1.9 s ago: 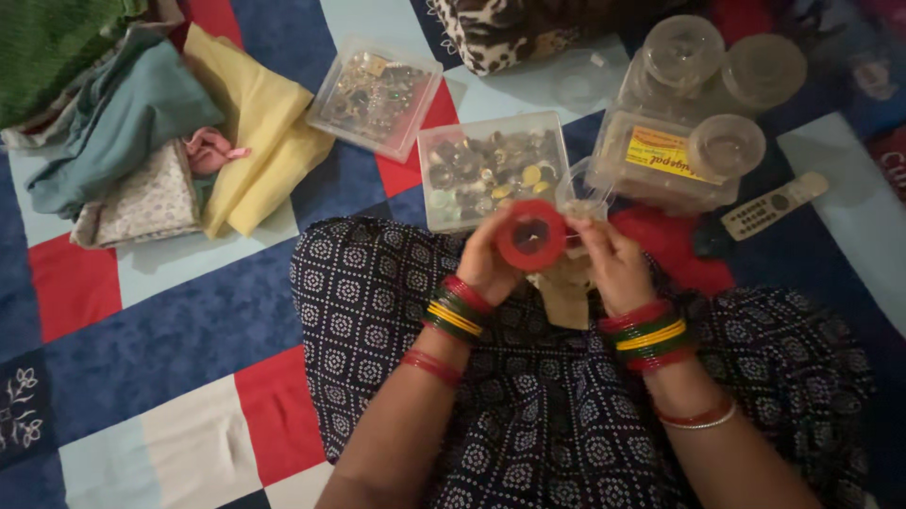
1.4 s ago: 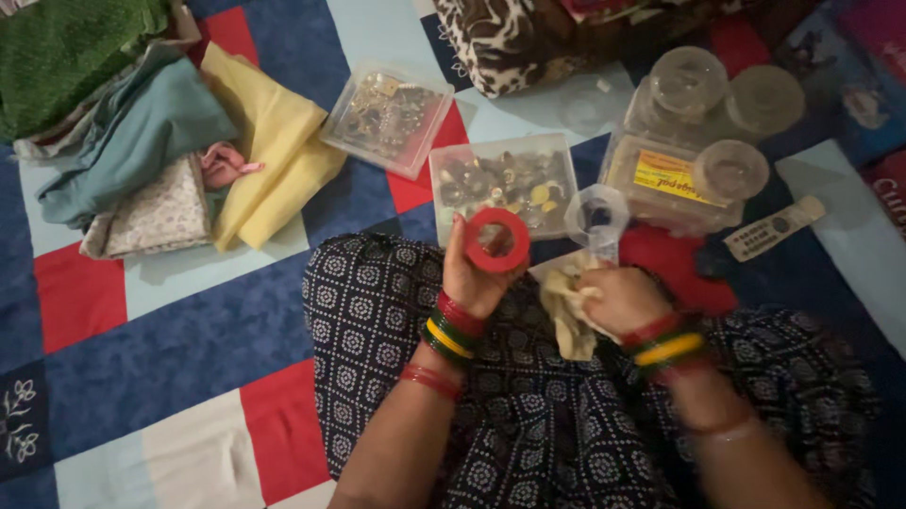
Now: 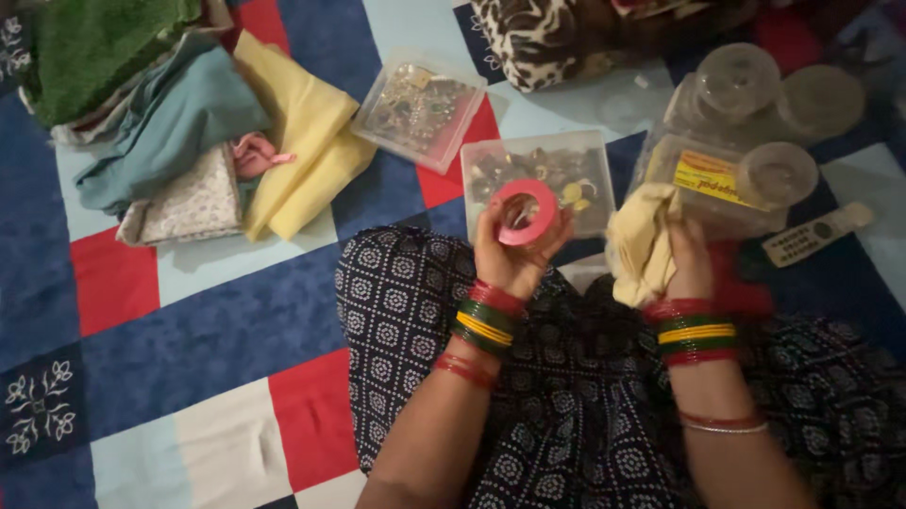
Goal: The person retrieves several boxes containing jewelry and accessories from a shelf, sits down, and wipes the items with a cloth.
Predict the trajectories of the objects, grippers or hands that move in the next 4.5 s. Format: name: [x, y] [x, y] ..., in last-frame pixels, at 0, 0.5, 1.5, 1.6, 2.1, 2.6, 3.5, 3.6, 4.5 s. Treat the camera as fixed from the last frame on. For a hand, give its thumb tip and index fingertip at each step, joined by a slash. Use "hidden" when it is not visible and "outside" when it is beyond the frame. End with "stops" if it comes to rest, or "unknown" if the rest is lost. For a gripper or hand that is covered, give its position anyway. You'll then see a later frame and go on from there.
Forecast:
red bangle holder with gold bangles: [524, 213] [546, 218] [578, 224] [567, 231] [579, 258] [570, 240] [552, 249] [554, 241] hidden
cream wiping cloth: [641, 243] [630, 219] [631, 209] [618, 221] [632, 261] [601, 224] [595, 240] [546, 260] [550, 207]
left hand: [493, 201]/[533, 187] [514, 208]/[551, 193] [548, 206]/[585, 201] [539, 199]/[580, 208] [558, 197]/[596, 221] [547, 212]/[574, 222] [524, 218]/[563, 204] [525, 214]/[561, 201] [445, 161]/[428, 143]
right hand: [681, 213]/[659, 209] [657, 232]/[663, 202] [621, 222]/[639, 186] [616, 244]/[637, 202] [607, 209]/[579, 214] [616, 217]/[608, 204] [612, 246]/[621, 213] [551, 289]/[540, 266] [576, 165]/[538, 177]

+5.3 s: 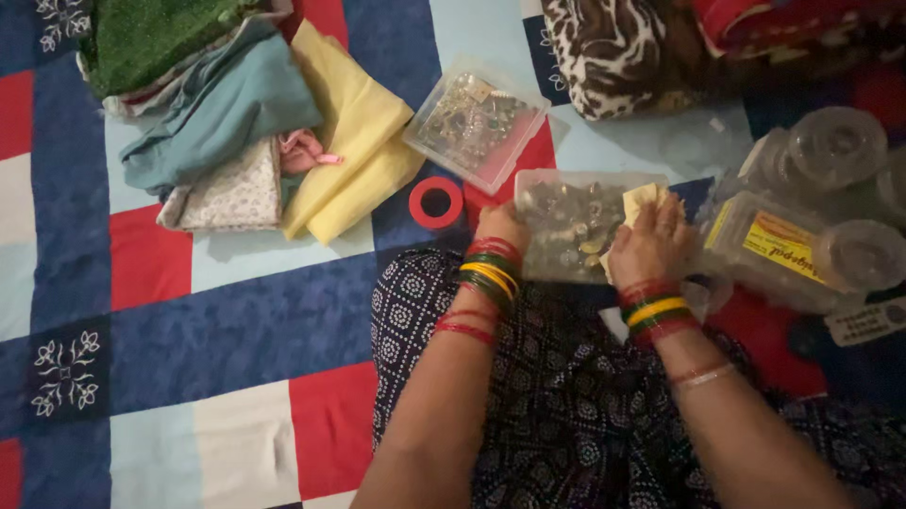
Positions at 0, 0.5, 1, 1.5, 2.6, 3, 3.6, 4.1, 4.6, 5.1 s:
cream wiping cloth: [640, 212] [598, 167] [534, 203] [594, 279] [752, 365] stops
left hand: [523, 218]/[521, 203] [518, 222]/[522, 203] [524, 227]/[515, 206] [516, 221]/[511, 205] [563, 283]/[581, 250] [561, 286]/[566, 264] [565, 280]/[570, 260] [573, 280]/[585, 248] [571, 283]/[583, 250] [572, 272]/[591, 241]
right hand: [626, 221]/[653, 193] [578, 204]/[596, 171] [540, 239]/[521, 209] [604, 296]/[582, 269] [642, 275]/[634, 273] [652, 262]/[638, 270] [645, 255]/[639, 268] [645, 251]/[643, 261] [645, 252]/[644, 261] [670, 242]/[661, 258]

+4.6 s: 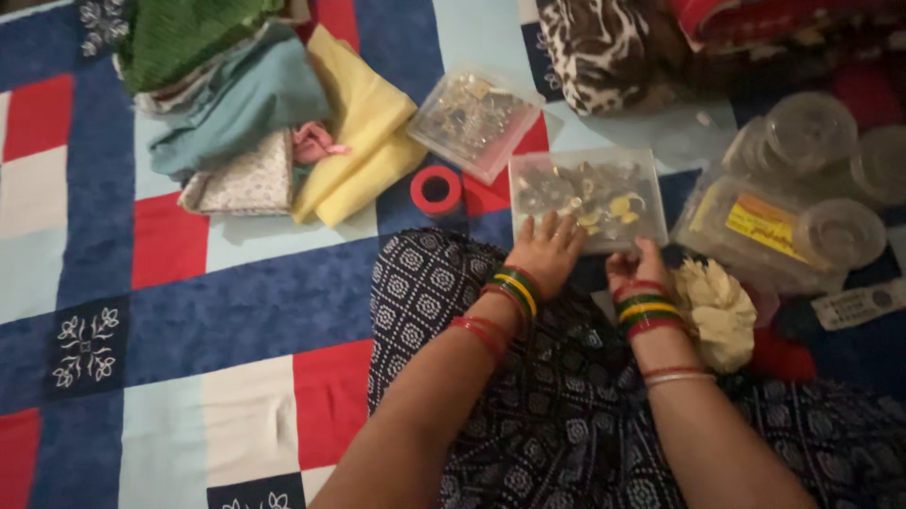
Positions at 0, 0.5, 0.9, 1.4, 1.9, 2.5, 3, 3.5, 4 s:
cream wiping cloth: [715, 311] [715, 311] [715, 311] [715, 311] [715, 311] [715, 311] [715, 311] [688, 284] [698, 285]
clear hinged box of earrings with yellow studs: [587, 201] [594, 200] [595, 208] [588, 216] [580, 228] stops
left hand: [567, 258]/[579, 227] [567, 244]/[585, 215] [565, 163]/[563, 142] [516, 146]/[538, 99] [531, 136]/[536, 119] [534, 191]/[544, 170] [573, 236]/[572, 229] [649, 272]/[642, 267] [630, 269]/[641, 278]
right hand: [642, 236]/[641, 245] [664, 223]/[655, 238] [602, 222]/[606, 219] [576, 265]/[575, 257] [556, 281]/[548, 275] [631, 246]/[621, 237] [659, 247]/[652, 238] [684, 308]/[690, 272] [707, 286]/[710, 244]

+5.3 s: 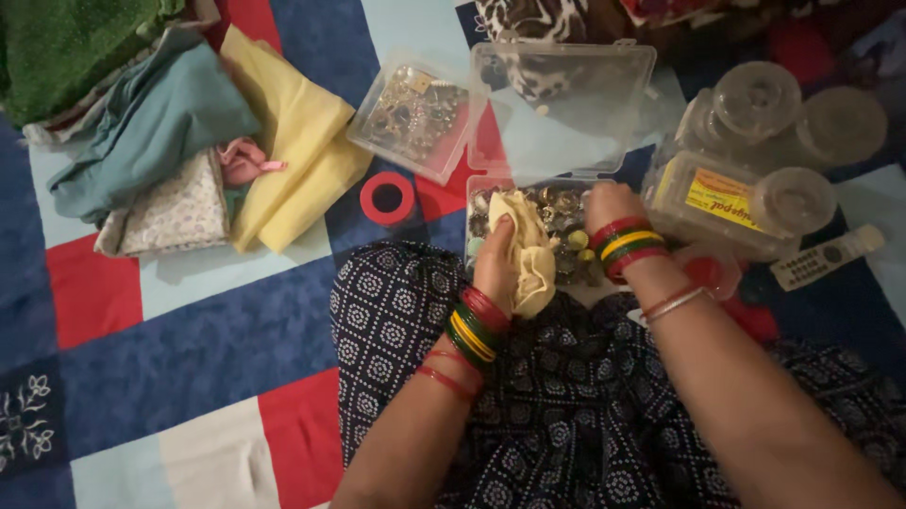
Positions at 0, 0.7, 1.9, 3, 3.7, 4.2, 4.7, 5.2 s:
cream wiping cloth: [525, 250] [527, 253] [562, 330] [553, 286] [552, 284] [537, 152] outside outside
left hand: [506, 221]/[531, 213] [511, 216]/[530, 209] [568, 256]/[582, 239] [566, 246]/[577, 248] [569, 251]/[579, 251] [522, 158]/[559, 144] [481, 77]/[503, 85] [466, 72]/[501, 75]
right hand: [592, 195]/[600, 203] [612, 193]/[613, 199] [606, 225]/[600, 215] [597, 189]/[592, 184] [597, 186]/[589, 182] [570, 206]/[569, 165] [611, 88]/[624, 51] [533, 82]/[537, 43]

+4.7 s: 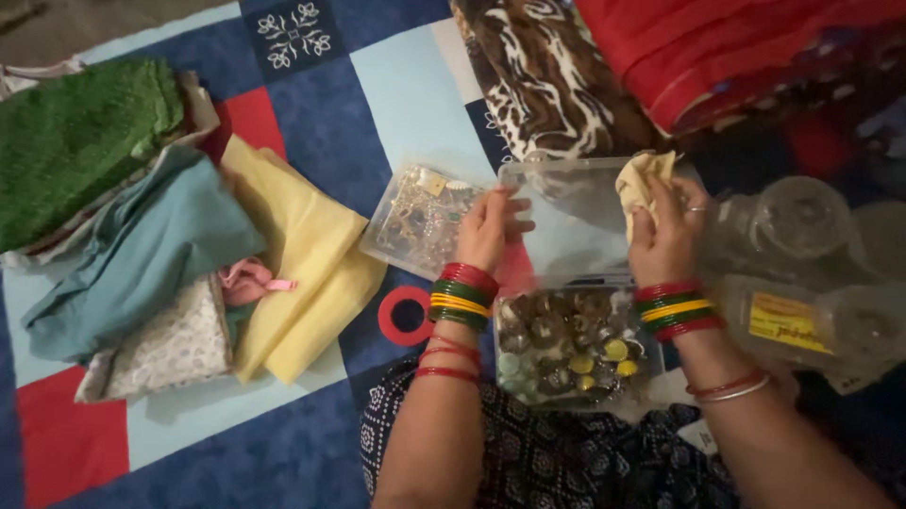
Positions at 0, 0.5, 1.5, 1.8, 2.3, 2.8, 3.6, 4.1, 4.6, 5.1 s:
cream wiping cloth: [644, 187] [571, 176] [539, 202] [509, 222] [530, 278] [626, 254] [579, 223] [612, 191] [585, 186] [602, 211]
left hand: [496, 194]/[517, 196] [481, 193]/[515, 188] [480, 198]/[519, 196] [489, 197]/[512, 199] [478, 199]/[510, 202] [480, 188]/[479, 179] [553, 229]/[583, 217] [529, 216]/[532, 186] stops
right hand: [639, 209]/[651, 174] [553, 201]/[556, 165] [540, 231]/[533, 203] [515, 246]/[498, 232] [556, 293]/[526, 295] [628, 253]/[618, 249] [578, 258]/[582, 201] [609, 212]/[623, 174] [597, 210]/[587, 176] [602, 236]/[608, 201]

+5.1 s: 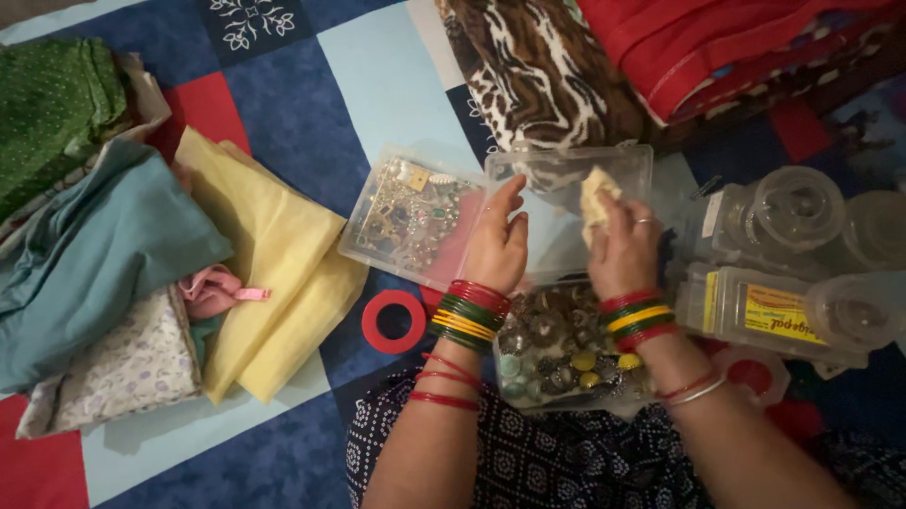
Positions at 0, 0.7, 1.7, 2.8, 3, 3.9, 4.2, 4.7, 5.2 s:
cream wiping cloth: [599, 202] [628, 180] [651, 334] [693, 406] [701, 405] [669, 401] [656, 382] [662, 354] [534, 283]
clear hinged box of earrings with yellow studs: [573, 341] [581, 345] [593, 348] [567, 338] [571, 339] [574, 339] [576, 344] [554, 325] [564, 315]
left hand: [522, 216]/[521, 176] [565, 236]/[551, 195] [546, 297]/[574, 269] [477, 338]/[483, 309] [483, 337]/[489, 309] [487, 334]/[497, 309] [489, 337]/[498, 315] [461, 266]/[449, 244] [488, 280]/[482, 258]
right hand: [599, 229]/[605, 192] [645, 197]/[640, 163] [645, 316]/[637, 292] [713, 408]/[703, 379] [722, 409]/[716, 380] [686, 405]/[683, 376] [676, 387]/[670, 360] [685, 353]/[668, 323] [555, 297]/[512, 281]

